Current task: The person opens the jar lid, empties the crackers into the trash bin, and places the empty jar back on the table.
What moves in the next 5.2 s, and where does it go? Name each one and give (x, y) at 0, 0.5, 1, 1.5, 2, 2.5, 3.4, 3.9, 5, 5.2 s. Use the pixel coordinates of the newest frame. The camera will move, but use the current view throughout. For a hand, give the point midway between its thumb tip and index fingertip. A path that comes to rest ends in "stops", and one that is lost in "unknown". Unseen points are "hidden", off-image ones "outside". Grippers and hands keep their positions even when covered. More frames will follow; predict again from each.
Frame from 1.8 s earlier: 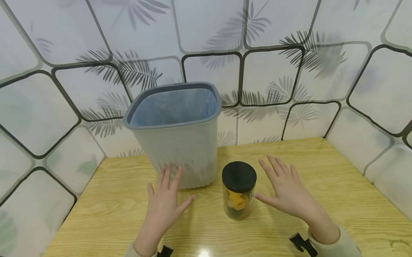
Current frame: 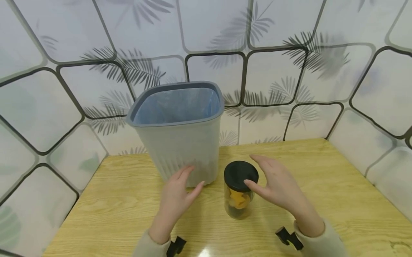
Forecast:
clear jar of crackers: (239, 198) (239, 198) (239, 198) (239, 198) (239, 200) (239, 200) (233, 200) (232, 203) (228, 204) (227, 206)
round black jar lid: (241, 176) (241, 176) (241, 176) (240, 176) (240, 175) (240, 175) (234, 178) (233, 181) (230, 184) (229, 187)
left hand: (199, 174) (206, 171) (211, 171) (225, 180) (235, 181) (237, 183) (236, 184) (235, 186) (232, 189) (231, 192)
right hand: (248, 168) (243, 167) (237, 170) (233, 173) (232, 173) (232, 174) (227, 175) (225, 179) (221, 183) (219, 186)

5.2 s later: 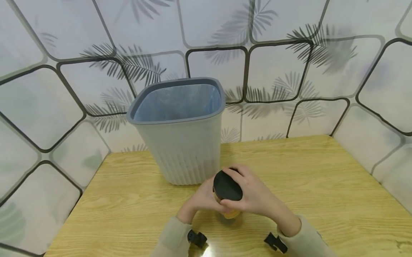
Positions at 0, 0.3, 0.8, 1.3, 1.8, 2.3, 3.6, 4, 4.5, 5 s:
right hand: (220, 184) (220, 186) (221, 187) (225, 186) stops

